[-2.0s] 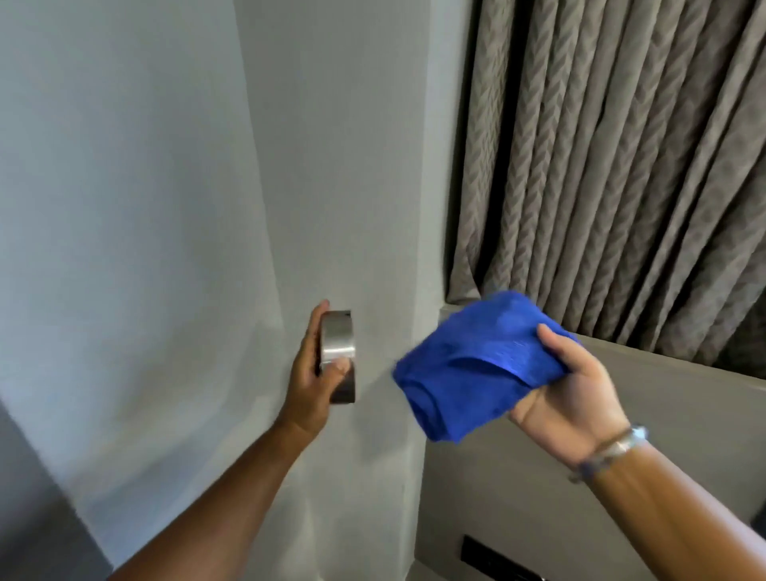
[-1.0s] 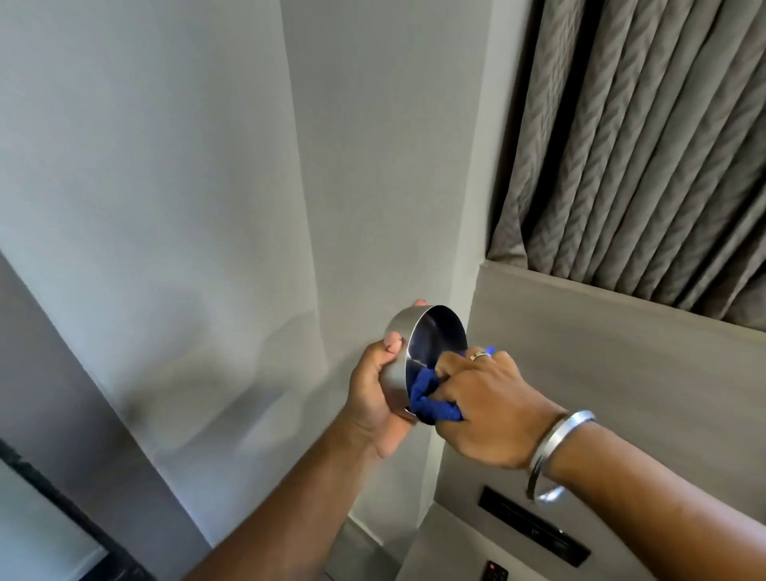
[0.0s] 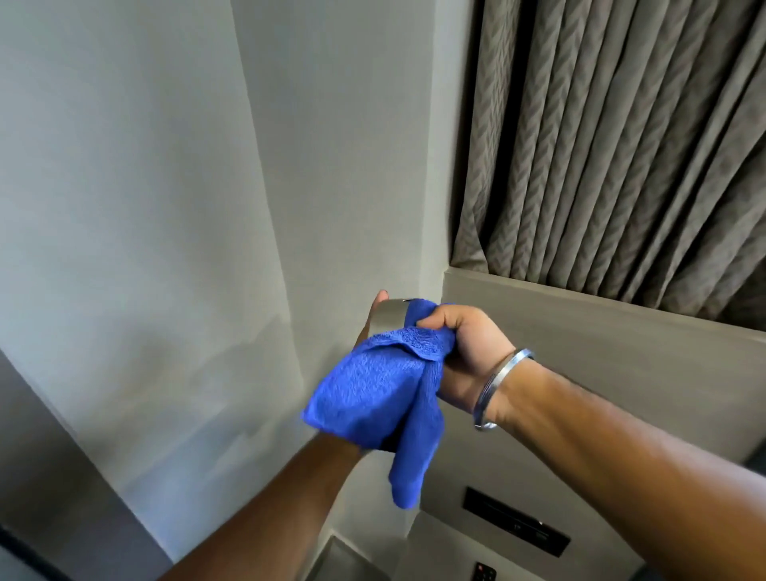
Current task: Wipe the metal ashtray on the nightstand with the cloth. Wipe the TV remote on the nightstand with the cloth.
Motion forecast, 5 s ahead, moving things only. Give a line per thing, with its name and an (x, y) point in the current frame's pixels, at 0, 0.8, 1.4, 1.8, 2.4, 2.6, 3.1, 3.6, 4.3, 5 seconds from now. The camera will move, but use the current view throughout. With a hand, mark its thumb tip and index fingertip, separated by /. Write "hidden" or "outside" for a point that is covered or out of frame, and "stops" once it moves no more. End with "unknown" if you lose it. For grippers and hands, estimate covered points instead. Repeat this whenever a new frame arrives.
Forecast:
blue cloth: (385, 389) (477, 402) (450, 399) (394, 444) (454, 458) (510, 411) (533, 574) outside outside (544, 461)
round metal ashtray: (390, 321) (333, 363) (383, 392) (401, 398) (419, 404) (450, 423) (437, 555) outside outside outside
black TV remote: (483, 573) (483, 573) (483, 573) (483, 573) (483, 573) (483, 573) (483, 573) (483, 573) outside (444, 452)
left hand: (373, 341)/(394, 318) (293, 337)/(368, 312) (341, 356)/(393, 356) (377, 371)/(417, 379) (389, 367)/(437, 383) (431, 392)/(463, 398) (424, 523)/(432, 526) (409, 573)/outside outside (416, 397)/(431, 404)
right hand: (417, 342)/(386, 329) (494, 357)/(486, 357) (459, 376)/(454, 387) (388, 417)/(398, 429) (493, 402)/(485, 420) (501, 404)/(499, 410) (548, 564)/(544, 563) outside outside (537, 464)/(566, 472)

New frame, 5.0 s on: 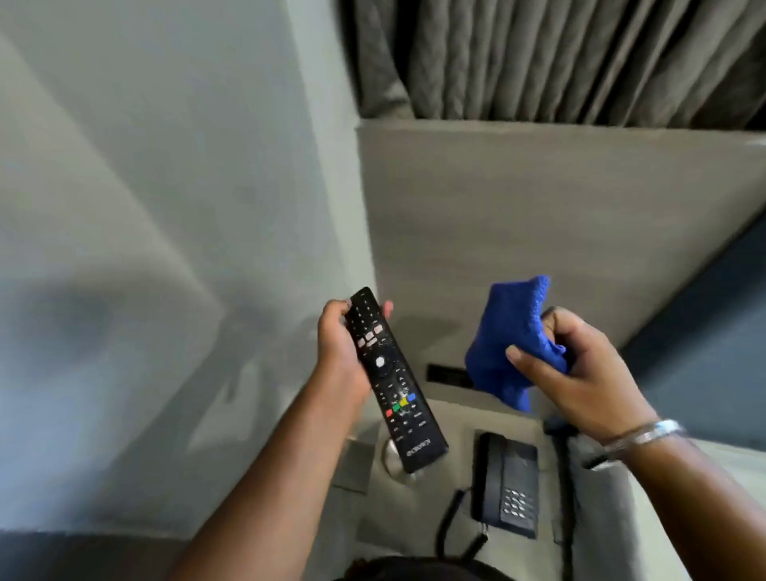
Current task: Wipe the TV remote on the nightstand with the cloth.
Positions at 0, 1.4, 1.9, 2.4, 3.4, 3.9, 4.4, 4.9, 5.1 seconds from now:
blue cloth: (510, 341) (279, 286) (46, 397) (97, 321) (128, 333) (245, 414) (233, 379) (273, 387) (278, 458)
black TV remote: (393, 377) (167, 383) (63, 331) outside (74, 341) (127, 338) (184, 355) (198, 367) (196, 377)
left hand: (352, 301)/(371, 305) (4, 226)/(128, 248) unknown
right hand: (501, 346)/(535, 348) (257, 220)/(274, 244) outside (140, 348)/(92, 337) (143, 338)/(63, 325) (200, 409)/(170, 382) (265, 402)/(188, 388) (309, 413)/(225, 398) (324, 473)/(243, 484)

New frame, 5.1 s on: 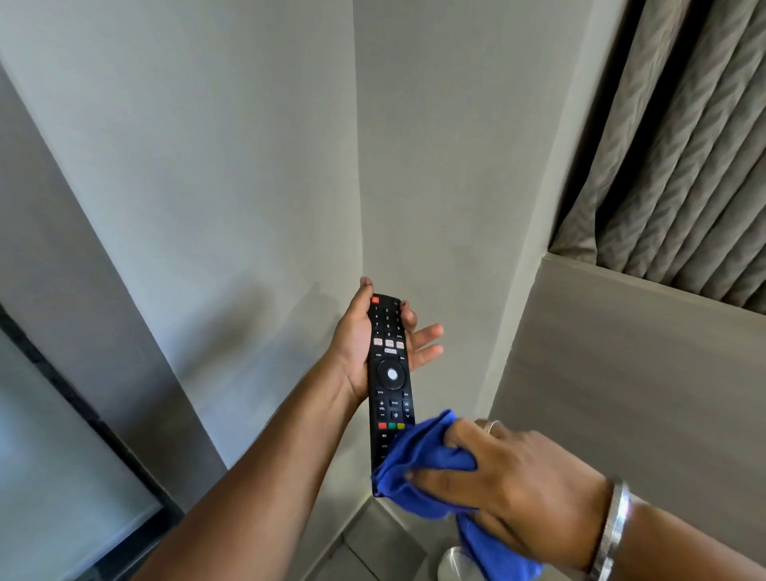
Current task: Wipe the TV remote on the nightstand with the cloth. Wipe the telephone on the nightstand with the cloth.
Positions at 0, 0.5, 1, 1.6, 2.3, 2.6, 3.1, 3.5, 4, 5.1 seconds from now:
blue cloth: (437, 473) (450, 433) (509, 544) outside outside outside outside outside outside outside
black TV remote: (393, 391) (412, 420) (436, 424) outside outside stops
left hand: (373, 273)/(412, 307) (388, 297)/(437, 332) (407, 325)/(444, 350) (540, 553)/(547, 576) outside outside outside outside stops
right hand: (465, 504)/(411, 477) (459, 430)/(420, 395) (498, 530)/(470, 483) outside outside outside outside outside outside outside

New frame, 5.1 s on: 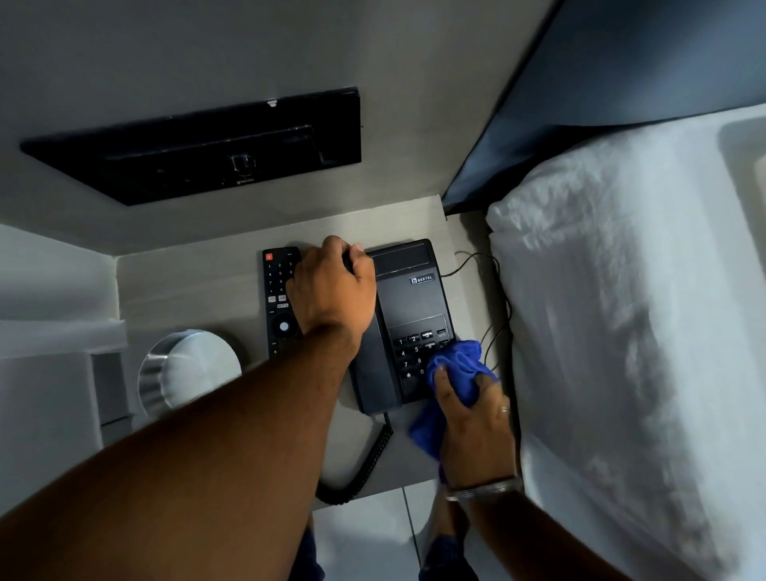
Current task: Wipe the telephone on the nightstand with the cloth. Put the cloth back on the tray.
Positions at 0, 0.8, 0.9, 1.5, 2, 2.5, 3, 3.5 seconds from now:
blue cloth: (450, 386) (439, 334) (459, 394) (411, 443) (378, 346) (454, 302) (498, 409) outside
left hand: (351, 246)/(348, 260) (350, 243)/(346, 257) (350, 242)/(346, 256) (354, 238)/(342, 247) (359, 342)/(325, 310) (295, 241)/(327, 253) (416, 314)/(429, 290) outside
right hand: (434, 452)/(429, 380) (452, 366)/(433, 309) (465, 420)/(440, 362) (400, 474)/(365, 437) (392, 348)/(376, 301) (430, 216)/(414, 222) (712, 402)/(524, 393) outside

